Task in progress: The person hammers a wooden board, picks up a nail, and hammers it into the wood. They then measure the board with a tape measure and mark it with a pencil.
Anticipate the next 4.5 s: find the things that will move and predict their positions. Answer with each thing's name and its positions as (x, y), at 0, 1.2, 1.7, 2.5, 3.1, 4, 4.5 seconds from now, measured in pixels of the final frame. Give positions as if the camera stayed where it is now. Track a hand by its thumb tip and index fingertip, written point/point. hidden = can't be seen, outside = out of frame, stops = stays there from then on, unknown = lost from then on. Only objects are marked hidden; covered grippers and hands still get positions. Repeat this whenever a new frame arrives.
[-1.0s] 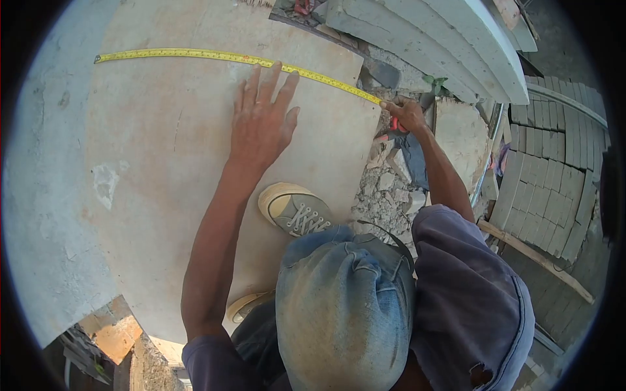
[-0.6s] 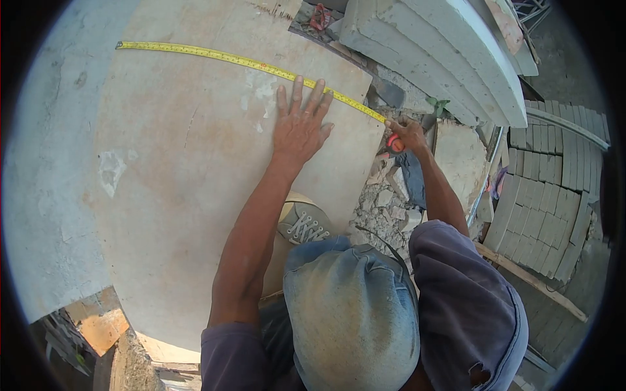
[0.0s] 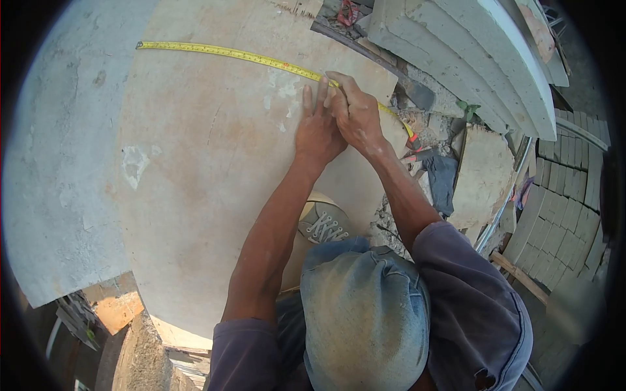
yellow tape measure with red case: (284, 65) hidden (274, 64) (273, 62) (274, 64) (273, 53) (291, 48)
small thin marking pencil: (339, 89) (310, 87) (306, 82) (310, 84) (300, 99) hidden hidden
right hand: (338, 91)/(334, 79) (298, 86)/(305, 83) (299, 82)/(304, 83) (300, 84)/(306, 86) (297, 98)/(301, 94) (402, 125)/(406, 115) (414, 117)/(414, 120)

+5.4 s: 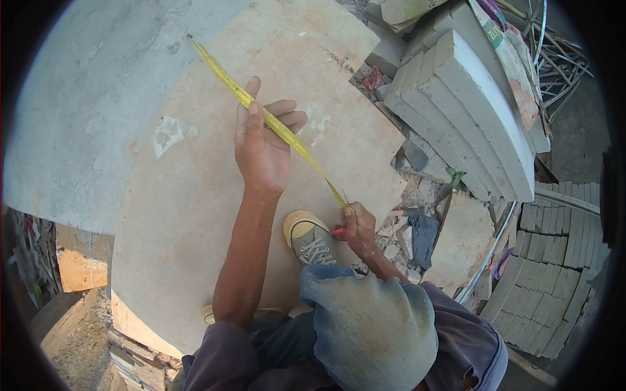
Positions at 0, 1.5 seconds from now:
left hand: (249, 106)/(261, 85) (243, 170)/(232, 152)
right hand: (347, 207)/(343, 212) (513, 95)/(519, 94)

